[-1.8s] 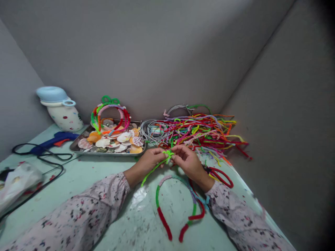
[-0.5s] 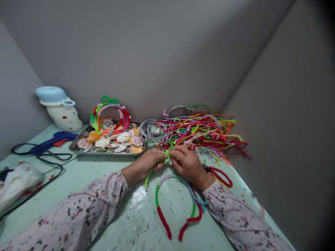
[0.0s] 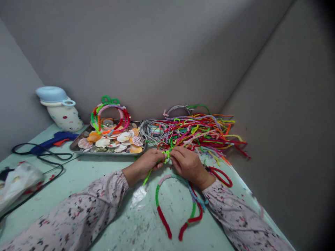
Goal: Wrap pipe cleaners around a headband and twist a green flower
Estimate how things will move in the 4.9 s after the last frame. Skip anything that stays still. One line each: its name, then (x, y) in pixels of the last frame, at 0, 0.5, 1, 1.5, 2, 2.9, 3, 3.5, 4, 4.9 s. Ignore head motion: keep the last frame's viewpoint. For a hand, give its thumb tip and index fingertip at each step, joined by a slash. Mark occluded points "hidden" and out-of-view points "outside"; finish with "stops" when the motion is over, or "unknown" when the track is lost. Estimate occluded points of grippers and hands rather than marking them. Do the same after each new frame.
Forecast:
left hand: (167, 158)/(163, 161) (168, 155)/(167, 159) (169, 157)/(170, 159) (169, 153)/(164, 160) (168, 156)/(168, 160) (168, 157)/(167, 161) (169, 157)/(168, 161) stops
right hand: (173, 159)/(168, 155) (172, 156)/(171, 160) (173, 158)/(171, 159) (172, 158)/(169, 155) (171, 156)/(171, 161) (169, 155)/(168, 156) (169, 154)/(169, 156) (170, 153)/(168, 151) stops

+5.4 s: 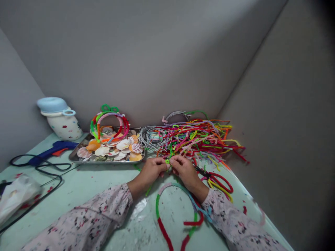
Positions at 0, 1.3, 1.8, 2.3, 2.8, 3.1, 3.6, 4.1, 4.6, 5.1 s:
lime green pipe cleaner flower: (167, 163) (168, 163) (168, 164) (167, 162) (167, 162) (163, 156) (165, 158) stops
left hand: (171, 165)/(168, 171) (169, 166)/(166, 171) (170, 167)/(168, 171) (170, 165)/(170, 168) (170, 161)/(168, 164) (166, 156)/(164, 156) (165, 161)/(166, 159) (166, 159)/(167, 163) (165, 157)/(164, 161) (166, 158)/(164, 163)
right hand: (170, 160)/(170, 165) (171, 160)/(169, 163) (170, 160)/(170, 165) (171, 159)/(170, 160) (172, 158)/(171, 159) (165, 165)/(164, 170) (164, 166)/(166, 170) (166, 169)/(168, 172) (171, 166)/(166, 165) (167, 169)/(162, 167)

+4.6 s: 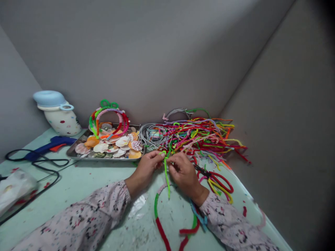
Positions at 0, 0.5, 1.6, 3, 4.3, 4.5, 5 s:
left hand: (166, 155)/(164, 159) (167, 156)/(164, 161) (167, 158)/(166, 162) (170, 162)/(169, 166) (168, 162)/(168, 166) (168, 163)/(169, 165) (171, 166)/(168, 166)

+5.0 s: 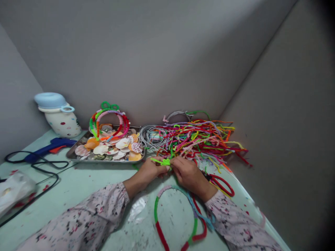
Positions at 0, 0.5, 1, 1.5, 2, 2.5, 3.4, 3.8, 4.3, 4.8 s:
left hand: (171, 168)/(169, 169) (171, 163)/(169, 168) (170, 164)/(167, 167) (169, 163)/(167, 166) (168, 164)/(167, 168) (169, 165)/(171, 166) (167, 163)/(166, 169) (170, 168)/(171, 168) (166, 163)/(165, 171) (168, 165)/(168, 168)

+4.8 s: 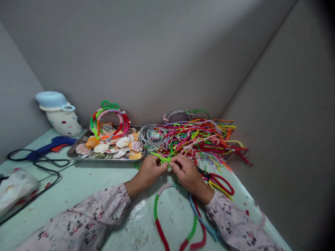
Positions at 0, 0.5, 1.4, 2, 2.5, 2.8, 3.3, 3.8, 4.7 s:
left hand: (168, 163)/(168, 166) (166, 161)/(165, 167) (167, 167)/(167, 171) (171, 167)/(167, 170) (172, 169)/(167, 172) (170, 168)/(167, 171) (169, 162)/(164, 166) stops
right hand: (173, 163)/(171, 167) (171, 161)/(170, 165) (171, 162)/(170, 166) (171, 162)/(170, 163) (171, 161)/(170, 166) (171, 160)/(169, 159) (171, 160)/(169, 154) (172, 160)/(168, 160) (172, 162)/(168, 161)

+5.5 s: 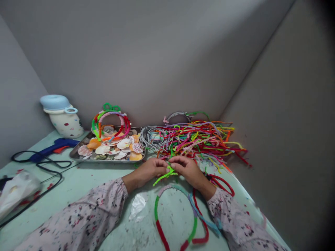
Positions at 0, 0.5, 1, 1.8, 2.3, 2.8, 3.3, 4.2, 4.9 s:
lime green pipe cleaner flower: (170, 172) (169, 167) (169, 168) (168, 167) (168, 159) (170, 161) (172, 160) (168, 162) (170, 165)
left hand: (171, 171)/(170, 173) (172, 166)/(172, 168) (172, 166)/(171, 171) (171, 168)/(169, 173) (167, 159)/(167, 161) (171, 164)/(171, 161) (170, 162)/(174, 161) (168, 163)/(170, 164) (168, 161)/(167, 165)
right hand: (171, 164)/(169, 162) (172, 162)/(171, 164) (171, 162)/(169, 164) (171, 164)/(170, 168) (164, 169)/(166, 169) (169, 168)/(169, 172) (168, 166)/(167, 170) (168, 170)/(168, 175) (174, 162)/(173, 166)

